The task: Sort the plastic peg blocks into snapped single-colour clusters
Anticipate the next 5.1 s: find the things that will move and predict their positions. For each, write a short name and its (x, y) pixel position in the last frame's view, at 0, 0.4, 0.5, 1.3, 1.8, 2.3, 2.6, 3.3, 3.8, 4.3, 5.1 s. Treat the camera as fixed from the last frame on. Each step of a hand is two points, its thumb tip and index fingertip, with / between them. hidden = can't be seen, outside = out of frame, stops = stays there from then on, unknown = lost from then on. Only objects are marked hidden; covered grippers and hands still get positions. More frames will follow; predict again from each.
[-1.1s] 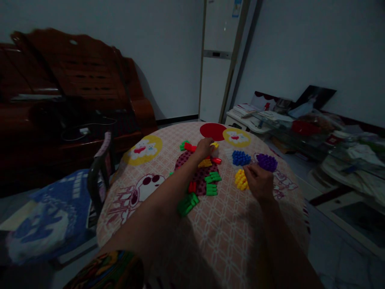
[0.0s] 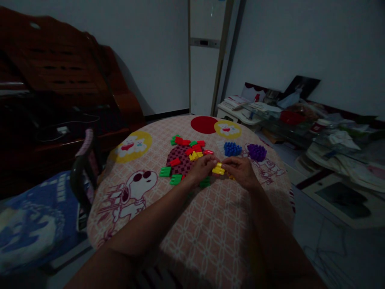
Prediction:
yellow peg block: (218, 169) (251, 166) (254, 170) (246, 166) hidden hidden hidden hidden hidden hidden hidden
yellow peg block: (194, 157) (194, 157) (194, 157) (195, 156) (197, 158) (211, 158) (220, 168) (242, 177) (242, 179) hidden hidden
left hand: (220, 161)/(218, 163) (198, 153)/(200, 151) (192, 152)/(194, 149) (189, 157)/(193, 153) (194, 162)/(196, 156) (210, 165)/(209, 161) (222, 176)/(220, 171) (211, 162)/(211, 160) (199, 154)/(201, 153) (202, 163)/(208, 161) (200, 156)/(203, 151)
right hand: (221, 166)/(220, 166) (254, 159)/(254, 161) (255, 163)/(256, 165) (248, 162)/(246, 166) (244, 158)/(243, 162) (230, 162)/(228, 160) (224, 169)/(222, 167) (244, 178)/(246, 180) (246, 177)/(247, 178) (244, 159)/(248, 166) (230, 160)/(231, 164)

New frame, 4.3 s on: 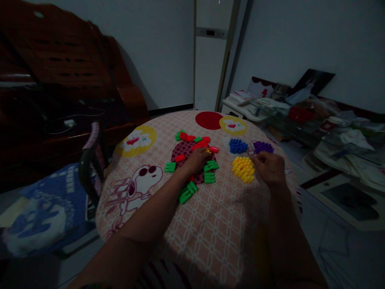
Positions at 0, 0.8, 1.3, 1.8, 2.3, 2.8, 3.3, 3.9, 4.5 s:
yellow peg block: (208, 150) (211, 151) (231, 168) (243, 175) hidden hidden hidden hidden hidden
left hand: (207, 159)/(213, 157) (205, 152)/(209, 147) (226, 170)/(226, 164) (227, 179)/(231, 177) (235, 195)/(245, 190) (237, 196)/(245, 187) (238, 195)/(245, 186) (227, 180)/(233, 176) (198, 155)/(201, 153)
right hand: (251, 156)/(254, 164) (236, 157)/(237, 161) (235, 165)/(235, 165) (243, 175)/(245, 178) (255, 180)/(259, 184) (250, 179)/(255, 182) (249, 178)/(254, 182) (253, 178)/(256, 182) (253, 179)/(256, 180)

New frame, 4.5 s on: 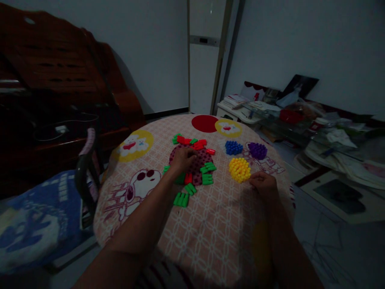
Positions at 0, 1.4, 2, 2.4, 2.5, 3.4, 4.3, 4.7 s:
red peg block: hidden (221, 160) (245, 170) (272, 166) (267, 166) (270, 165) stops
red peg block: (177, 161) (177, 161) (177, 161) (177, 161) (177, 161) (176, 159) (222, 165) (228, 167)
left hand: (195, 158)/(198, 156) (218, 163)/(221, 158) (236, 183)/(245, 174) (223, 170)/(226, 163) (220, 168)/(222, 162) (180, 160)/(179, 160) (223, 166)/(221, 160) (232, 171)/(223, 169)
right hand: (249, 179)/(251, 179) (243, 173)/(245, 172) (243, 173)/(244, 168) (272, 169)/(271, 166) (273, 166)/(270, 163) (252, 165)/(250, 165) (228, 173)/(232, 165) (231, 174)/(226, 167)

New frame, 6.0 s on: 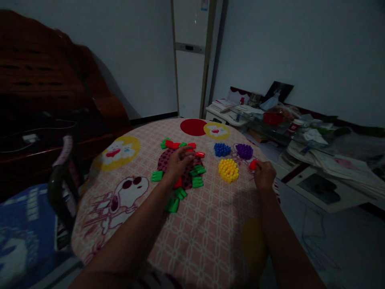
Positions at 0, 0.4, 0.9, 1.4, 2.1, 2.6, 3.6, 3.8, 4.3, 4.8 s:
red peg block: (192, 145) (192, 145) (196, 153) (191, 161) (216, 169) (268, 162) (263, 168) stops
red peg block: (175, 145) (175, 145) (175, 145) (175, 145) (175, 145) (175, 145) (175, 145) (175, 145) (182, 148) (185, 149)
green peg block: (183, 144) (182, 146) hidden hidden (173, 168) stops
left hand: (194, 156)/(193, 148) (183, 149)/(185, 144) (196, 155)/(196, 152) (191, 164)/(193, 159) (219, 166)/(216, 170) (210, 166)/(210, 163) (190, 154)/(192, 152) (169, 148)/(171, 143) (177, 150)/(177, 147) (184, 152)/(186, 144)
right hand: (257, 166)/(254, 165) (256, 164)/(254, 166) (253, 164)/(251, 165) (242, 165)/(240, 164) (220, 177)/(215, 168) (271, 162)/(270, 165) (270, 166)/(267, 167) (271, 166)/(269, 167) (269, 166)/(267, 167) (268, 164)/(265, 165)

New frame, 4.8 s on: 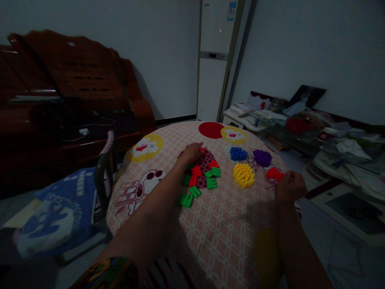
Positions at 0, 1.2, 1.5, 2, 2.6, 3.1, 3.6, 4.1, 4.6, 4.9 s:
red peg block: (202, 149) (242, 184) (267, 172) (274, 175) hidden hidden hidden hidden hidden hidden
red peg block: (214, 165) (214, 165) (214, 165) (214, 165) (214, 165) (214, 165) (215, 162) (234, 179) (273, 177) (273, 178)
left hand: (201, 152)/(203, 145) (247, 186)/(252, 173) (238, 183)/(247, 169) (236, 180)/(245, 170) (227, 166)/(232, 156) (202, 159)/(206, 156) (214, 165)/(216, 159) (236, 181)/(235, 181) (227, 170)/(228, 167) (227, 171)/(229, 167)
right hand: (289, 173)/(285, 174) (242, 180)/(245, 182) (270, 173)/(270, 170) (280, 179)/(277, 178) (294, 173)/(291, 171) (259, 174)/(258, 173) (256, 177)/(255, 175) (235, 186)/(231, 180) (270, 178)/(270, 178) (270, 179)/(271, 179)

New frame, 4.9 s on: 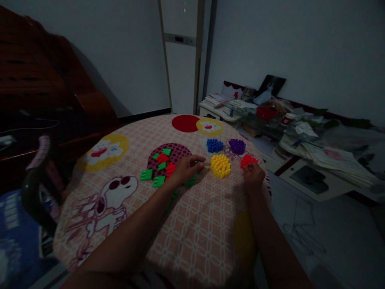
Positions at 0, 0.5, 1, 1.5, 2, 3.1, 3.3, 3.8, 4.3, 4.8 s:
red peg block: (170, 169) (170, 169) (170, 169) (170, 169) (170, 169) (170, 169) (170, 169) (170, 169) (170, 169) (186, 162)
red peg block: (162, 158) (164, 159) (165, 161) (195, 162) (240, 158) (251, 168) hidden hidden hidden hidden
left hand: (203, 165)/(205, 161) (174, 149)/(175, 145) (162, 161)/(162, 158) (192, 159)/(192, 157) (207, 163)/(205, 164) (197, 159)/(196, 158) (194, 158)/(194, 157) (179, 149)/(178, 149) (171, 165)/(173, 161) (184, 159)/(182, 158)
right hand: (244, 166)/(245, 166) (246, 166)/(250, 167) (246, 165)/(250, 167) (220, 171)/(222, 166) (242, 164)/(242, 158) (248, 172)/(255, 173) (248, 173)/(255, 174) (248, 171)/(255, 173) (249, 172)/(255, 174) (241, 177)/(241, 176)

